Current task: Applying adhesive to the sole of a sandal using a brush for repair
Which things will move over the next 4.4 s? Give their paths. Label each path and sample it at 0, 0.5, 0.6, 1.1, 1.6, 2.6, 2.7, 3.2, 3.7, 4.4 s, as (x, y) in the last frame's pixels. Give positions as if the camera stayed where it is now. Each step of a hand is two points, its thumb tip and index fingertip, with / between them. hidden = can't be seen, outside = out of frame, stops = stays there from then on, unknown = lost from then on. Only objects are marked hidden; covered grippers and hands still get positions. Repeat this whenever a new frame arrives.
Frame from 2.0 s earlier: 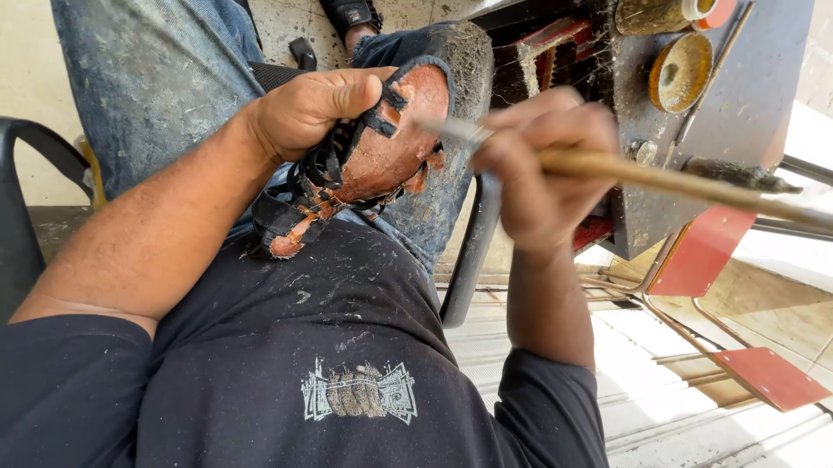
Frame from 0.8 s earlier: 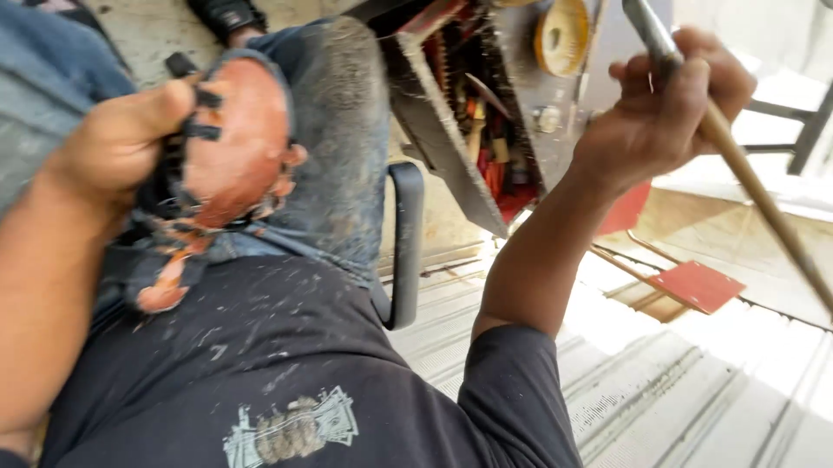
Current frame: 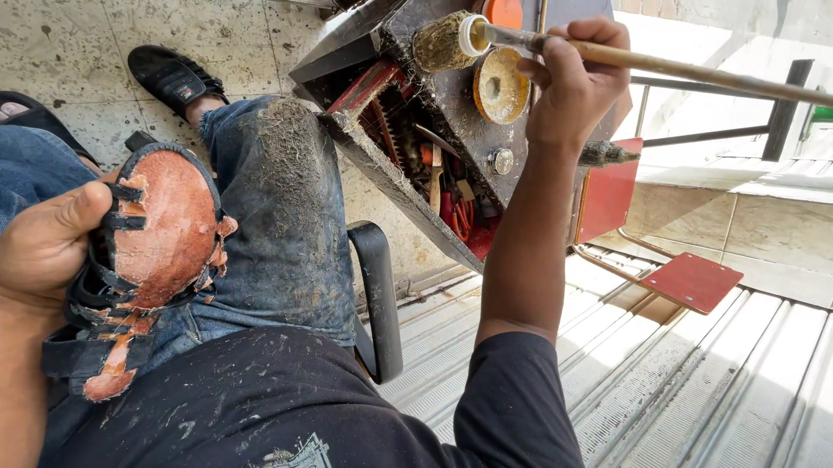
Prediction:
black strappy sandal with reddish-brown sole: (146, 260) (202, 259) (207, 271) (218, 322) (220, 314) (213, 305) (206, 302) (217, 301) (208, 305) (187, 332)
long wooden-handled glue brush: (644, 62) (587, 161) (530, 222) (401, 378) (399, 366) (392, 397) (398, 376) (377, 392) (381, 348) (384, 329)
left hand: (101, 186)/(148, 220) (160, 181)/(217, 200) (176, 188)/(237, 203) (202, 229)/(243, 265) (211, 231)/(261, 253) (165, 226)/(240, 239) (161, 223)/(231, 233) (174, 225)/(246, 238) (164, 298)/(228, 253) (160, 347)/(232, 292)
right hand: (551, 42)/(569, 34) (609, 134)/(576, 143) (542, 224)/(516, 211) (261, 341)/(272, 344) (255, 328)/(274, 331) (253, 355)/(268, 355) (254, 346)/(268, 347) (254, 343)/(271, 348) (258, 328)/(277, 326) (271, 320)/(295, 311)

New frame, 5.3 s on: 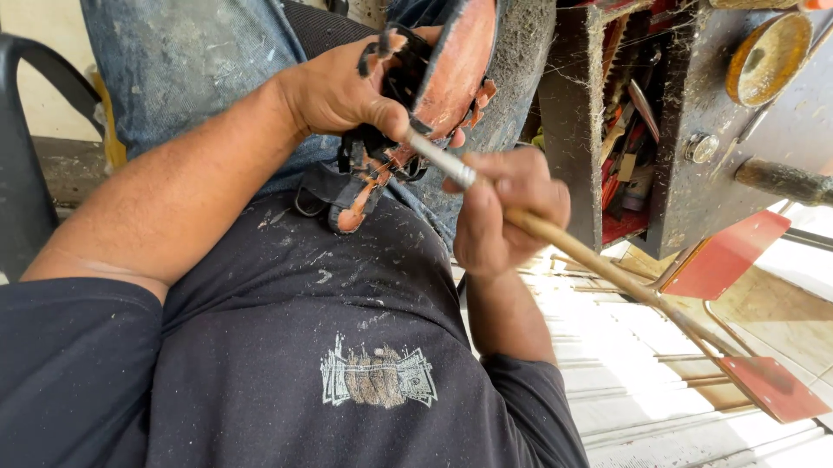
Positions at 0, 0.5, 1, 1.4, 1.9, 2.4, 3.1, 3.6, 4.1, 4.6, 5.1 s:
black strappy sandal with reddish-brown sole: (419, 117) (464, 140) (459, 129) (447, 119) (453, 122) (454, 123) (451, 127) stops
long wooden-handled glue brush: (586, 256) (687, 246) (693, 230) (684, 189) (732, 110) (731, 23) (682, 120) (744, 114) (751, 55) (738, 64) (738, 69)
left hand: (409, 130)/(472, 51) (483, 140)/(514, 86) (495, 60)/(500, 50) (523, 36)/(520, 13) (514, 51)/(513, 34) (519, 57)/outside (515, 62)/outside stops
right hand: (495, 175)/(506, 184) (614, 179)/(627, 181) (634, 158)/(649, 162) (608, 103)/(625, 111) (600, 53)/(631, 53) (572, 12)/(605, 9) (564, 52)/(567, 65) (591, 53)/(599, 64) (596, 21)/(616, 25) (563, 19)/(585, 17) (555, 13)/(582, 16)

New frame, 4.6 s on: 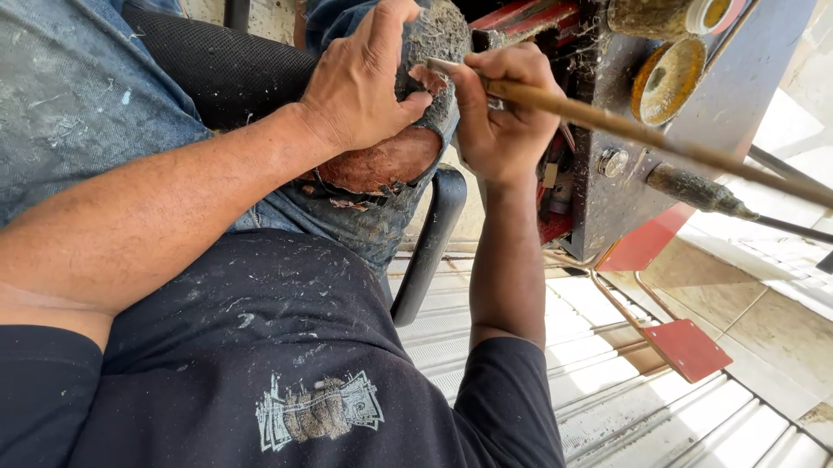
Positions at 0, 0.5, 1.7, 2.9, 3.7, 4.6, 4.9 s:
long wooden-handled glue brush: (625, 129) (625, 134) (567, 261) (544, 266) (466, 288) (553, 278) (605, 265)
left hand: (424, 91)/(412, 9) (424, 92)/(411, 12) (334, 161)/(346, 78) (344, 167)/(355, 89) (327, 165)/(348, 84) (313, 125)/(343, 90) (363, 107)/(374, 76)
right hand: (454, 72)/(477, 69) (446, 64)/(473, 70) (453, 165)/(473, 178) (438, 170)/(448, 178) (378, 179)/(391, 190) (418, 195)/(429, 204) (528, 182)/(529, 180)

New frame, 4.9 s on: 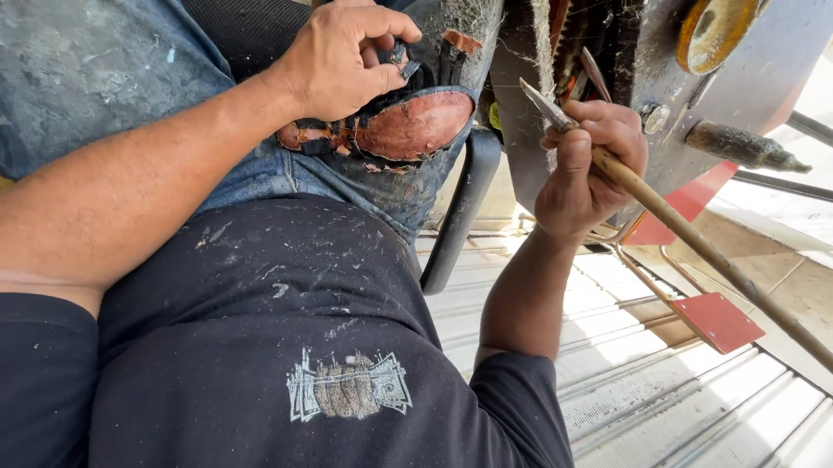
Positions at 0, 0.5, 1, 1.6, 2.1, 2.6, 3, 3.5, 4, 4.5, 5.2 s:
long wooden-handled glue brush: (664, 212) (693, 74) outside outside outside (728, 80) (673, 26) (668, 12) outside outside outside
left hand: (399, 73)/(412, 39) (426, 28)/(418, 22) (425, 30)/(409, 13) (439, 37)/(435, 26) (435, 44)/(438, 25) (441, 52)/(439, 26) (439, 52)/(437, 24) (437, 53)/outside (421, 64)/(408, 1) (401, 52)/(394, 25) (407, 38)/(382, 7)
right hand: (581, 132)/(580, 132) (627, 69)/(584, 90) outside outside outside (614, 41)/(634, 29) (493, 27)/(500, 29) (482, 25)/(487, 27) (472, 18)/(475, 19) (463, 21)/(470, 25) outside

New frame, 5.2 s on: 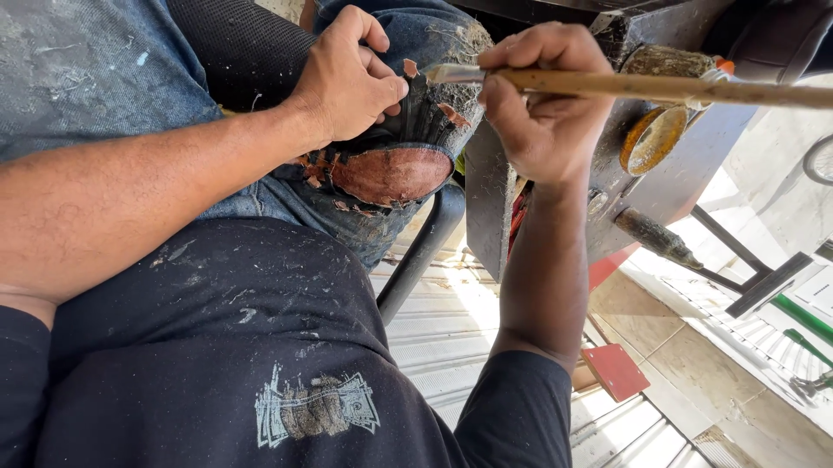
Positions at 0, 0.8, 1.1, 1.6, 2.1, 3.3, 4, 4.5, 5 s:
black strappy sandal with reddish-brown sole: (370, 172) (369, 169) (368, 171) (366, 170) (366, 167) (365, 164) (362, 168) (350, 164) (351, 172)
long wooden-handled glue brush: (625, 86) (607, 55) (612, 66) (578, 8) outside (538, 9) (461, 2) (541, 220) (474, 283)
left hand: (401, 84)/(382, 51) (397, 93)/(380, 42) (399, 93)/(382, 44) (398, 92)/(379, 43) (396, 91)/(375, 42) (395, 89)/(376, 40) (396, 88)/(374, 40) (333, 85)/(287, 90) (322, 130)/(289, 154)
right hand: (491, 74)/(511, 60) (442, 77)/(446, 79) (440, 68)/(439, 71) (465, 22)/(503, 17) (440, 7)/(470, 9) (447, 33)/(472, 41) (413, 8)/(442, 20) (478, 180)/(500, 182) (390, 213)/(395, 222)

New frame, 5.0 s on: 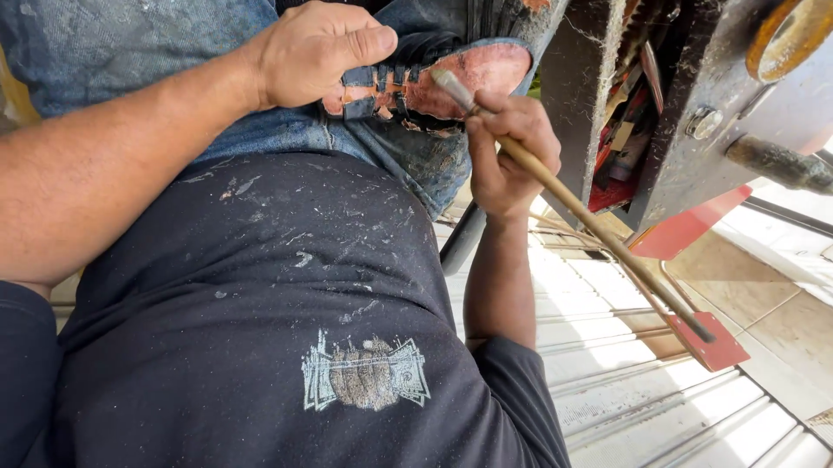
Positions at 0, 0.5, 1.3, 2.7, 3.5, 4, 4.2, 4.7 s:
black strappy sandal with reddish-brown sole: (423, 85) (421, 95) (432, 88) (435, 94) (440, 92) (434, 99) (434, 97) (464, 67)
long wooden-handled glue brush: (566, 198) (527, 219) (519, 228) (572, 182) (595, 151) (607, 142) (608, 117) (629, 128)
left hand: (393, 34)/(359, 69) (378, 32)/(371, 67) (388, 84)/(403, 31) (403, 71)/(409, 56) (409, 102)/(414, 60) (403, 95)/(410, 61) (404, 95)/(412, 59) (398, 94)/outside
right hand: (468, 123)/(474, 133) (458, 133)/(467, 142) (446, 150)/(450, 158) (468, 136)/(489, 139) (488, 109)/(504, 130) (463, 119)/(493, 120) (469, 115)/(504, 108) (532, 79)/(552, 86)

